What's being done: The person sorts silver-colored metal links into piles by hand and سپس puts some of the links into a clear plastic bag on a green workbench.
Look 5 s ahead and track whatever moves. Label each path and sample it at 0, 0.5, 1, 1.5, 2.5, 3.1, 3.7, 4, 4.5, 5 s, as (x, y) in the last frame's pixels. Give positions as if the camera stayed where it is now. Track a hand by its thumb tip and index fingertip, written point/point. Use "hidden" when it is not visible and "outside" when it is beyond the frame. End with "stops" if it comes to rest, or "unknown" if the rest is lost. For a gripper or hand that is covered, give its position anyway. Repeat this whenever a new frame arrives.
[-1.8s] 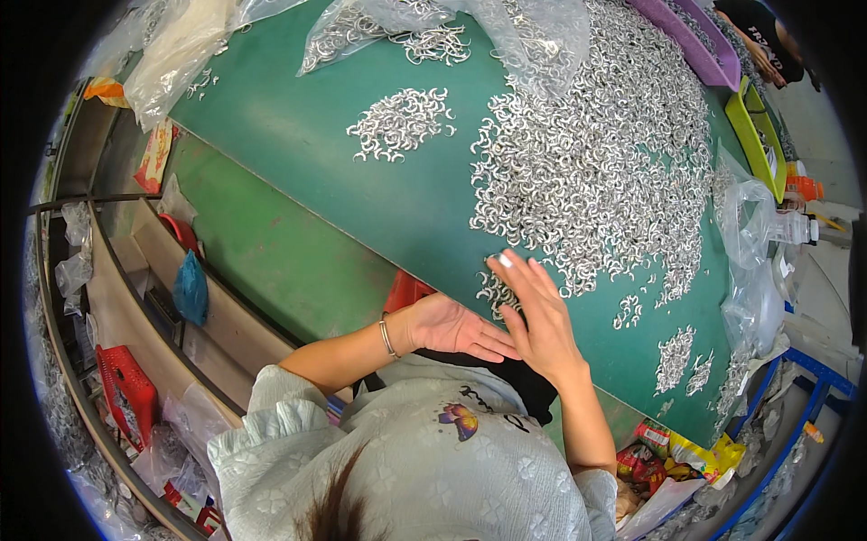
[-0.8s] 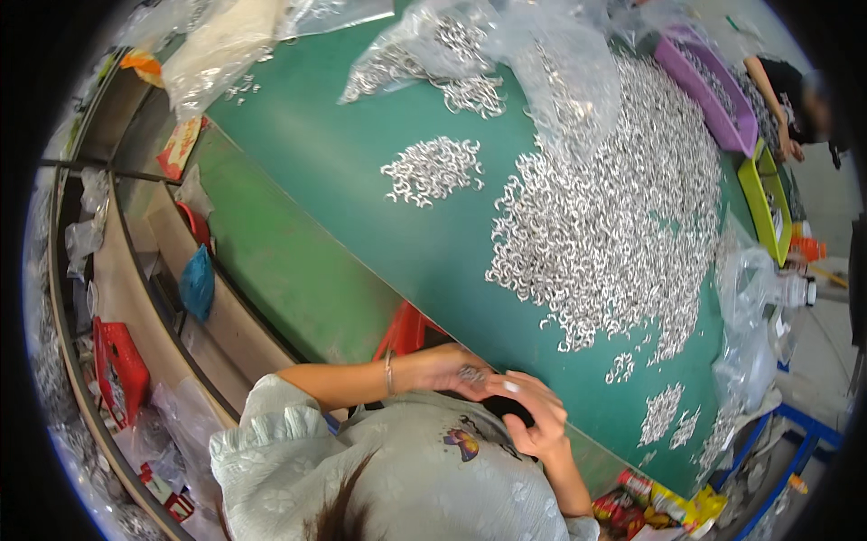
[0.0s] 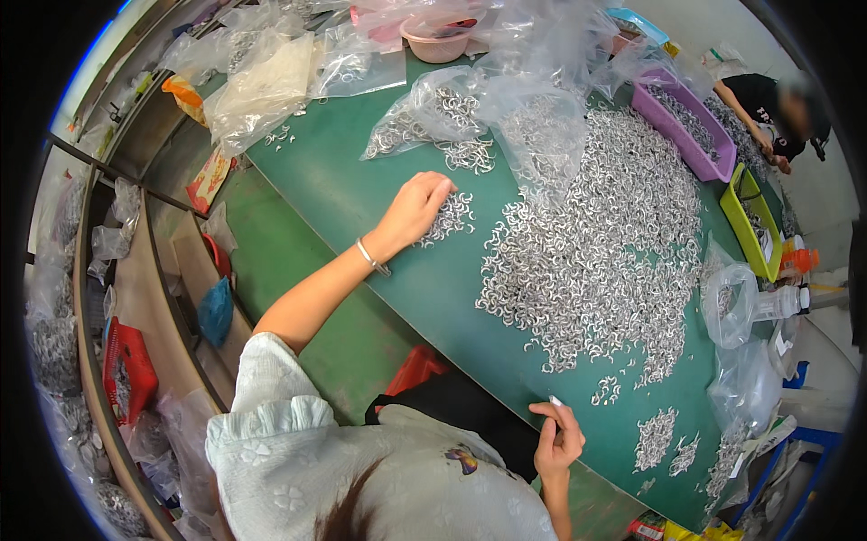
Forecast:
left hand: (451, 190)/(452, 188) (454, 224)/(460, 208) (490, 299)/(510, 257) (534, 314)/(574, 299) (570, 313)/(597, 306) (529, 363)/(565, 351) (545, 262)/(566, 257) (543, 349)/(569, 337) (521, 368)/(547, 360) (520, 382)/(553, 380)
right hand: (549, 417)/(553, 398) (540, 404)/(539, 388) (502, 353)/(516, 317) (578, 359)/(599, 332) (584, 332)/(614, 292) (570, 383)/(583, 359) (601, 348)/(629, 317) (548, 386)/(571, 348) (560, 398)/(581, 367) (568, 383)/(607, 356)

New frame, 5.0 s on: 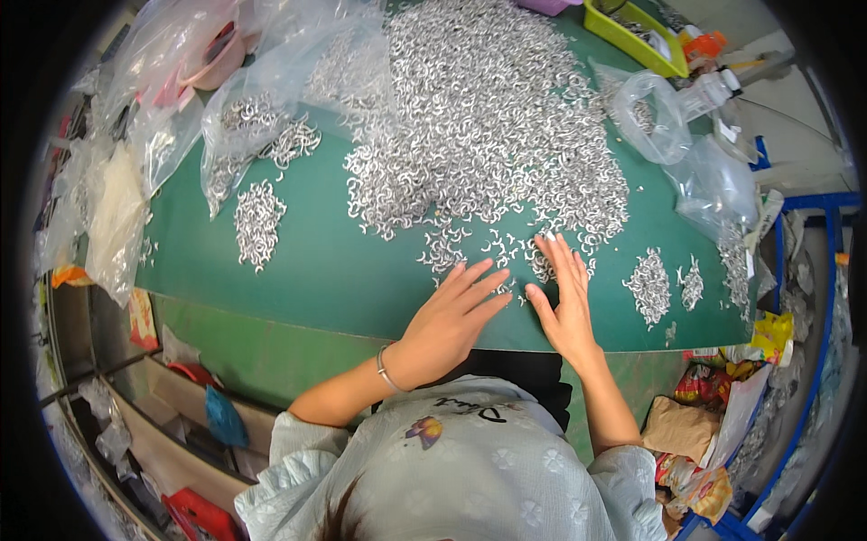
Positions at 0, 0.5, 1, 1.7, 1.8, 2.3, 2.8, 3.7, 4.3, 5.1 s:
left hand: (475, 317)/(506, 297) (179, 390)/(169, 381) outside outside (589, 500)/(630, 464) (510, 297)/(516, 257) (491, 295)/(502, 243) (512, 261)/(520, 212) (509, 255)/(521, 212) (511, 265)/(524, 221)
right hand: (527, 286)/(549, 237) (550, 206)/(588, 173) (526, 225)/(565, 171) (512, 205)/(537, 156) (497, 222)/(515, 168) (521, 263)/(529, 206) (548, 269)/(569, 216) (563, 255)/(582, 210) (573, 197)/(582, 167) (596, 121)/(593, 99)

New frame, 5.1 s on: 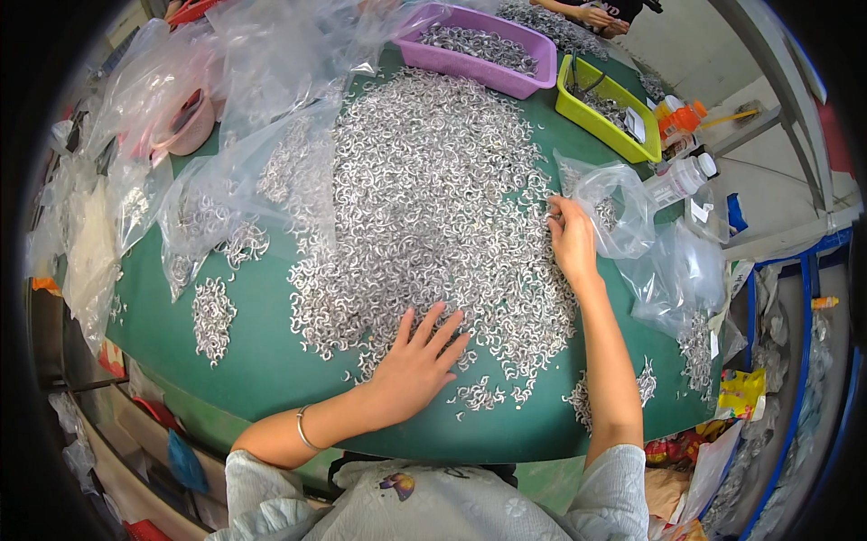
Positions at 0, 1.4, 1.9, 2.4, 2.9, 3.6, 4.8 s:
left hand: (450, 379)/(464, 338) (451, 387)/(464, 345) (463, 382)/(477, 336) (449, 362)/(474, 348) (455, 360)/(480, 353) (457, 364)/(477, 355) (455, 367)/(475, 359)
right hand: (553, 221)/(552, 198) (553, 232)/(548, 210) (544, 250)/(544, 234) (529, 228)/(528, 208) (542, 227)/(535, 202) (553, 250)/(548, 232) (544, 270)/(539, 253)

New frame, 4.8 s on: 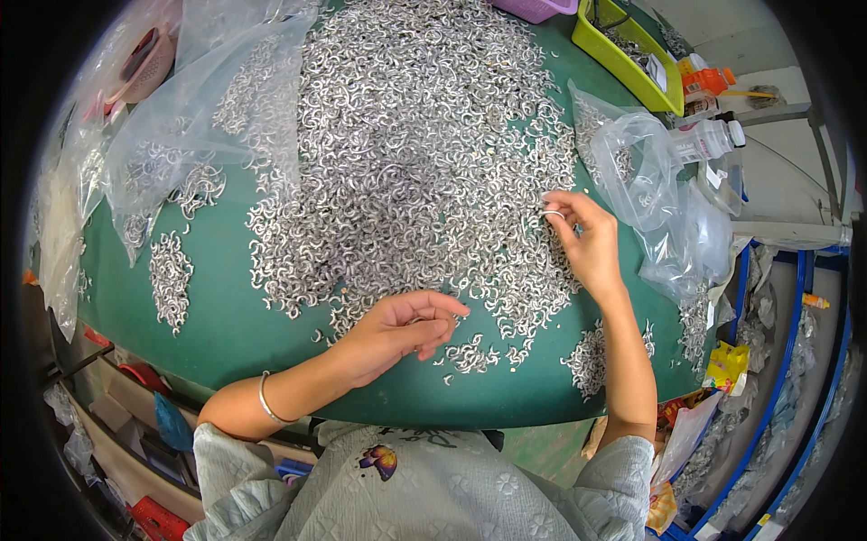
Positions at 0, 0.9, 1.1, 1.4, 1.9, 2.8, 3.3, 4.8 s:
curved silver metal link: (553, 214) (455, 286) (416, 254) (323, 235) hidden hidden hidden hidden
left hand: (446, 326)/(469, 315) (451, 303)/(449, 300) (413, 261)/(417, 262) (315, 232)/(337, 231) (161, 156)/(174, 137) (499, 223)/(503, 219) (501, 248)/(501, 240) (454, 274)/(472, 262)
right hand: (552, 214)/(548, 193) (470, 292)/(465, 275) (486, 285)/(483, 269) (489, 312)/(483, 297) (492, 321)/(483, 308) (546, 203)/(544, 184) (529, 255)/(536, 230) (559, 270)/(546, 253)

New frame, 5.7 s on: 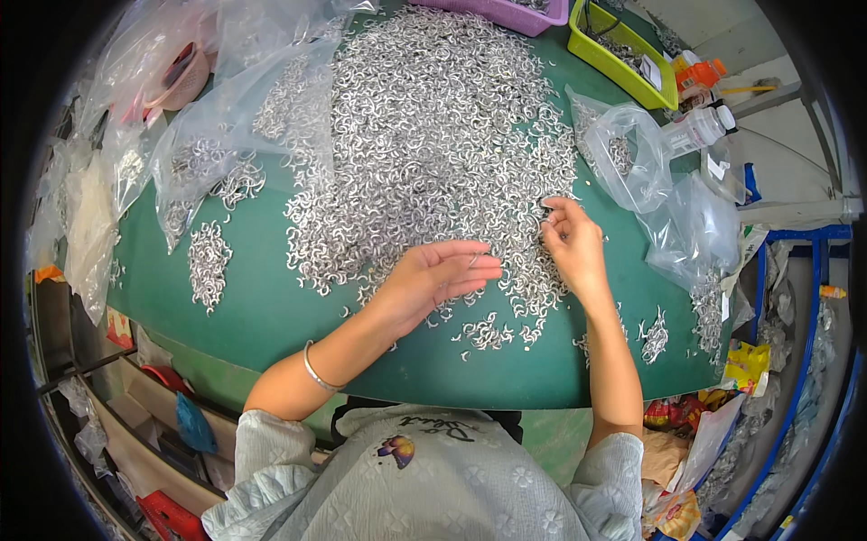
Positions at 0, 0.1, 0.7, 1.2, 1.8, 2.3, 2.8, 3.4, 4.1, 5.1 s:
few curved silver metal links: (474, 260) (474, 258) (455, 265) (500, 331) (504, 330) (503, 332) (503, 333) (504, 335) hidden hidden
long silver metal link: hidden hidden (589, 274) (590, 345) (655, 331) hidden hidden hidden hidden hidden
left hand: (468, 256)/(486, 248) (468, 254)/(486, 246) (467, 251)/(484, 239) (538, 315)/(546, 296) (533, 313)/(539, 291) (530, 323)/(539, 295) (643, 322)/(650, 308) (522, 327)/(546, 289) (189, 120)/(187, 119) (472, 264)/(481, 260)
right hand: (547, 229)/(549, 207) (539, 226)/(541, 207) (595, 279)/(587, 258) (601, 339)/(596, 323) (656, 333)/(656, 328) (651, 332)/(646, 328) (665, 360)/(665, 352) (590, 349)/(590, 335) (531, 339)/(529, 328) (534, 250)/(533, 224)

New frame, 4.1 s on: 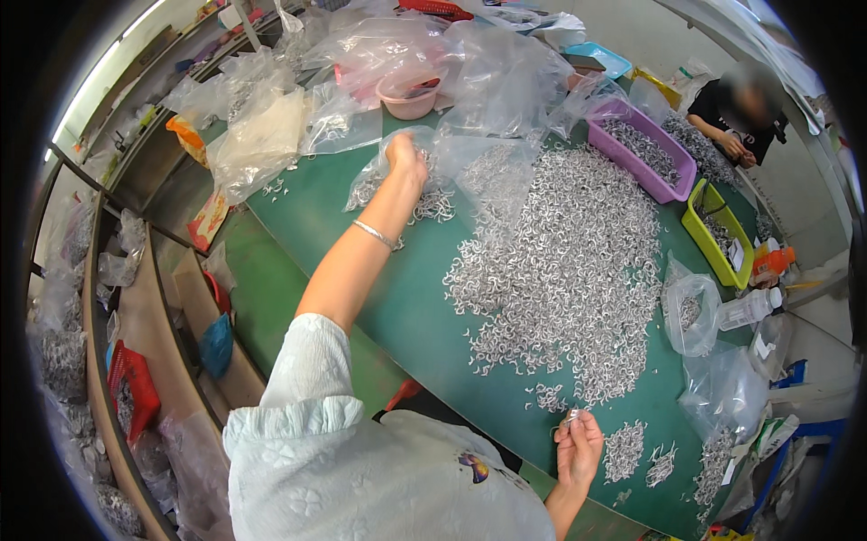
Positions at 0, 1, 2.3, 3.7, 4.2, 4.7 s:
left hand: (413, 134)/(410, 131) (562, 345)/(568, 346) (583, 306)/(586, 302) (604, 306)/(604, 301) (605, 311)/(611, 313) (607, 327)/(618, 326)
right hand: (574, 419)/(576, 410) (606, 352)/(612, 334) (607, 346)/(613, 319) (618, 360)/(626, 339) (619, 362)/(627, 344) (615, 375)/(623, 359)

